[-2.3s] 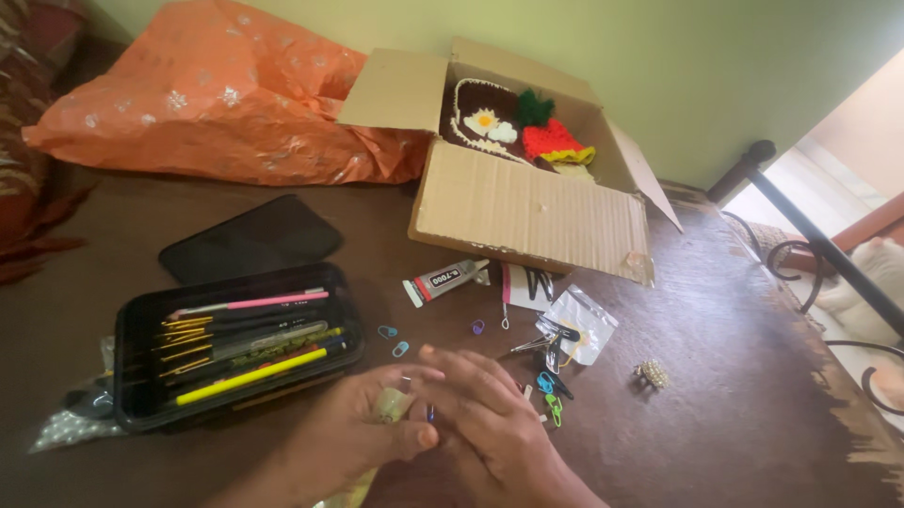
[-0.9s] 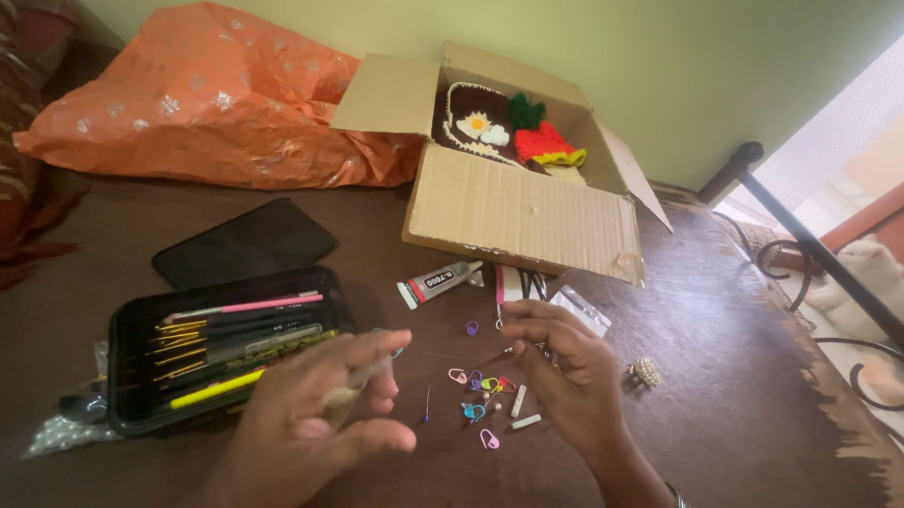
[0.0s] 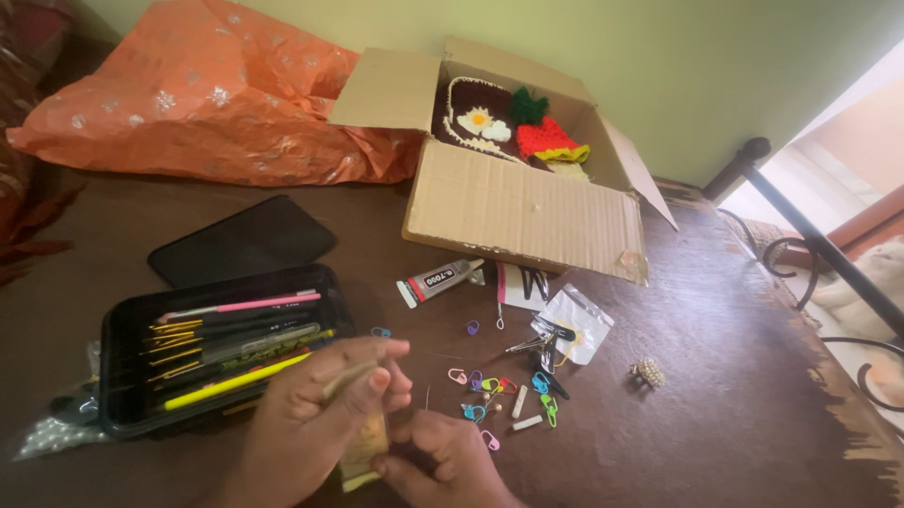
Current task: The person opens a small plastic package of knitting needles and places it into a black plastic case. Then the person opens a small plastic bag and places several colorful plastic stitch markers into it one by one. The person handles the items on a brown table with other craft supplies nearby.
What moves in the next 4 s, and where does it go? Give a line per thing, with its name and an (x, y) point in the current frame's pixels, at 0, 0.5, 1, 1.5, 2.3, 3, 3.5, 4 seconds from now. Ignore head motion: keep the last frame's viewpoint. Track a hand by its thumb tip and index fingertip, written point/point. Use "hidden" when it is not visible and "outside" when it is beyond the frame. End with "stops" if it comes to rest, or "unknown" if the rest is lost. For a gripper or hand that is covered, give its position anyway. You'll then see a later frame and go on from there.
knitting needle package: (362, 430) (373, 413) (377, 405) (386, 423) (393, 404) (395, 408) (404, 409) (514, 392)
left hand: (380, 380)/(402, 351) (369, 375)/(382, 370) (368, 380)/(391, 367) (382, 397)/(394, 383) (386, 386)/(386, 382) (381, 384)/(382, 376) (388, 397)/(392, 385) (394, 386)/(401, 352)
right hand: (383, 467)/(387, 451) (390, 451)/(401, 433) (386, 453)/(394, 412) (390, 453)/(387, 426) (397, 432)/(398, 411) (398, 435)/(397, 418) (428, 417)/(430, 373) (560, 325)/(552, 314)

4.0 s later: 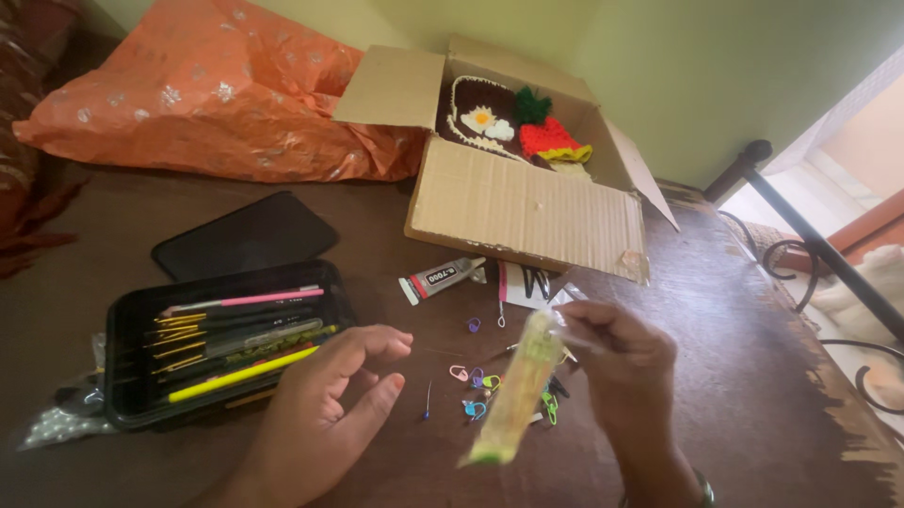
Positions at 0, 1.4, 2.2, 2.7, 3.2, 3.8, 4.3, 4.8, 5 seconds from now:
knitting needle package: (517, 391) (458, 399) (431, 393) (431, 404) (305, 403) (70, 308) (63, 300) (68, 297) (99, 302)
left hand: (398, 383)/(405, 349) (436, 448)/(407, 458) (429, 437)/(444, 447) (436, 448)/(434, 456) (318, 407)/(327, 386) (182, 385)/(203, 381) (171, 391)/(184, 400) (196, 409)/(164, 405) (200, 412)/(169, 407)
right hand: (563, 324)/(556, 313) (520, 364)/(513, 360) (504, 367)/(494, 354) (504, 370)/(515, 335) (486, 370)/(487, 358) (344, 336)/(330, 328) (324, 343)/(299, 347) (334, 353)/(298, 347) (336, 356)/(302, 349)

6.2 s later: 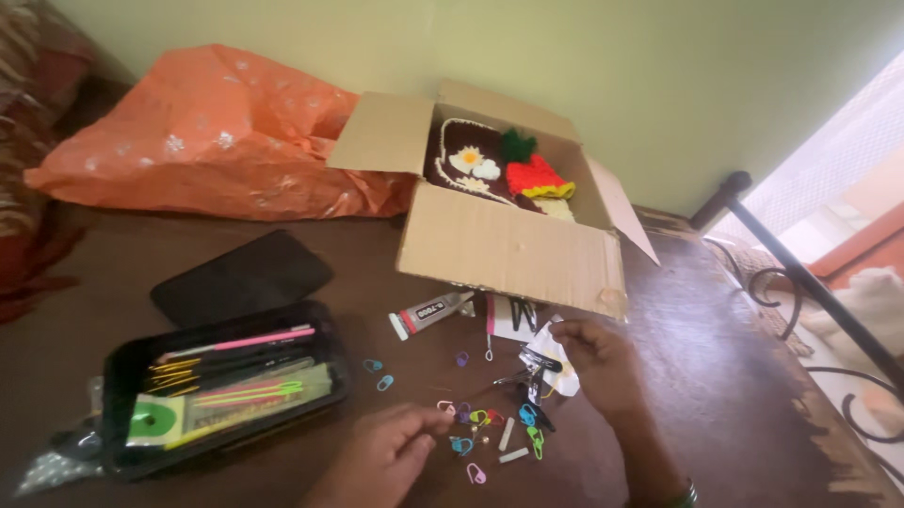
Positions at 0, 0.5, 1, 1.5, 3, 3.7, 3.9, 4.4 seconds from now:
small clear plastic bag with white insert: (552, 356) (543, 342) (536, 342) (542, 337) (420, 429) (399, 447) (408, 468) (410, 464)
left hand: (425, 440)/(444, 417) (395, 443)/(410, 420) (393, 450)/(407, 427) (398, 447)/(411, 424) (410, 457)/(425, 434) (382, 502)/(423, 415) outside/(441, 427) outside/(434, 497)
right hand: (563, 339)/(553, 327) (578, 337)/(579, 320) (544, 359)/(557, 326) (555, 344)/(553, 327) (478, 405)/(483, 403) (458, 471)/(448, 451) (462, 492)/(452, 480) (458, 477)/(450, 454)

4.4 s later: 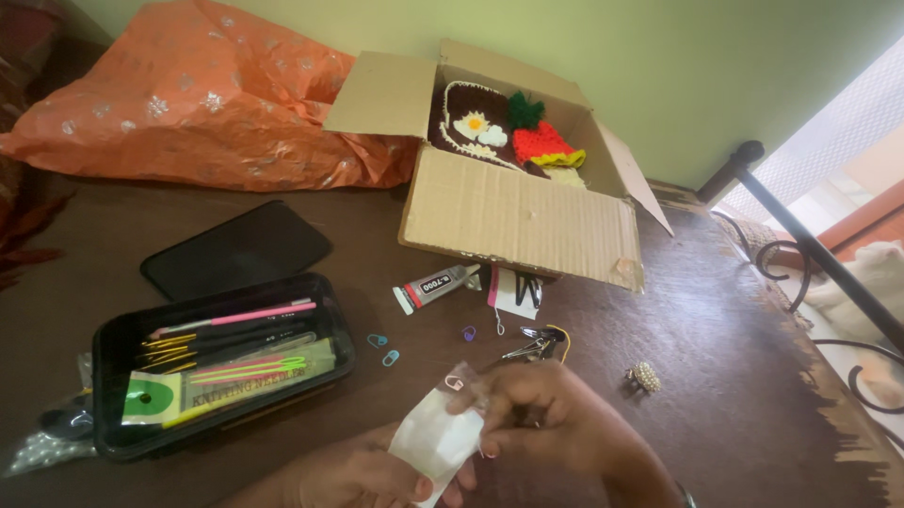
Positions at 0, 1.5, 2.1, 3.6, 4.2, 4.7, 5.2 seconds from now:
small clear plastic bag with white insert: (439, 433) (393, 429) (384, 416) (446, 396) (453, 369) (457, 375) (449, 386)
pale yellow stitch marker: hidden hidden hidden (447, 420) (485, 306) stops
left hand: (419, 492)/(462, 466) (399, 501)/(408, 382) (391, 486)/(401, 380) outside/(406, 326) (474, 378)/(446, 301) (469, 391)/(443, 319) (453, 429)/(472, 314)
right hand: (487, 446)/(479, 424) (490, 453)/(497, 440) (487, 461)/(493, 451) (497, 377)/(497, 371) (508, 387)/(500, 370) (495, 401)/(477, 358) (490, 393)/(486, 365)

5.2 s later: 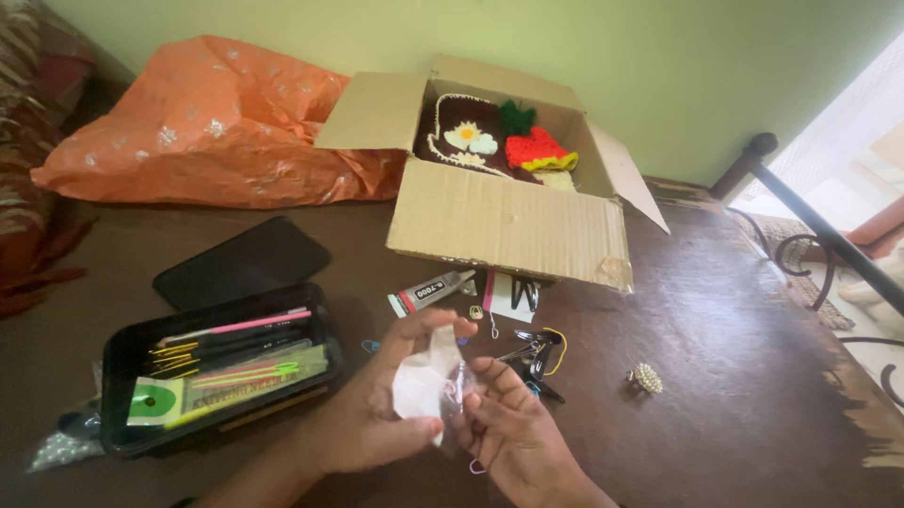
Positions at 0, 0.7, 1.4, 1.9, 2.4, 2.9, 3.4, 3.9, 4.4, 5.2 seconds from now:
small clear plastic bag with white insert: (431, 389) (437, 389) (448, 398) (466, 422) (442, 422) (449, 436) (370, 421) (378, 404) (380, 406) (388, 400)
pink stitch marker: (476, 466) (476, 466) (476, 466) (476, 466) (476, 466) (476, 466) (476, 466) (484, 471) (489, 473) (455, 428)
left hand: (428, 430)/(447, 318) (425, 447)/(435, 306) (434, 453)/(451, 337) (446, 435)/(463, 354) (444, 464)/(465, 384) (443, 460)/(468, 400) (369, 488)/(391, 381) (370, 474)/(392, 392) (368, 476)/(401, 393) (373, 456)/(410, 412)
right hand: (476, 396)/(474, 369) (488, 394)/(495, 361) (506, 410)/(521, 310) (486, 452)/(510, 326) (507, 448)/(505, 428) (486, 467)/(487, 449) (501, 440)/(490, 427) (488, 483)/(491, 471) (490, 483)/(492, 472) (444, 403)/(444, 393)

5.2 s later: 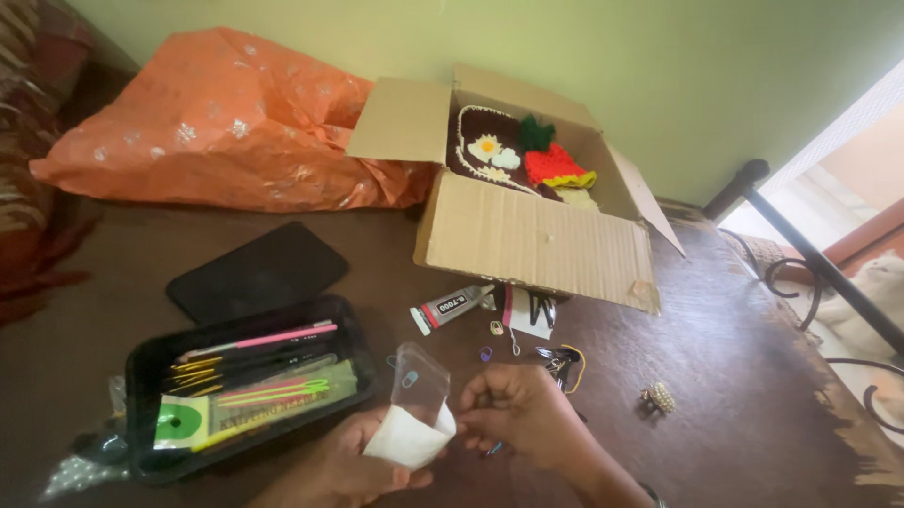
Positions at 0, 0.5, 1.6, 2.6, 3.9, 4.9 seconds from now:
small clear plastic bag with white insert: (412, 415) (399, 417) (389, 429) (388, 425) (401, 410) (402, 409)
pink stitch marker: (477, 442) (456, 413) (458, 439) (452, 440) hidden hidden
left hand: (402, 474)/(431, 426) (393, 470)/(426, 427) (384, 479)/(425, 423) (380, 472)/(429, 421) (396, 477)/(423, 408) (397, 477)/(427, 420)
right hand: (467, 418)/(466, 407) (461, 440)/(448, 406) (461, 454)/(460, 435) (457, 449)/(455, 438) (496, 443)/(487, 433) (503, 435)/(492, 420)

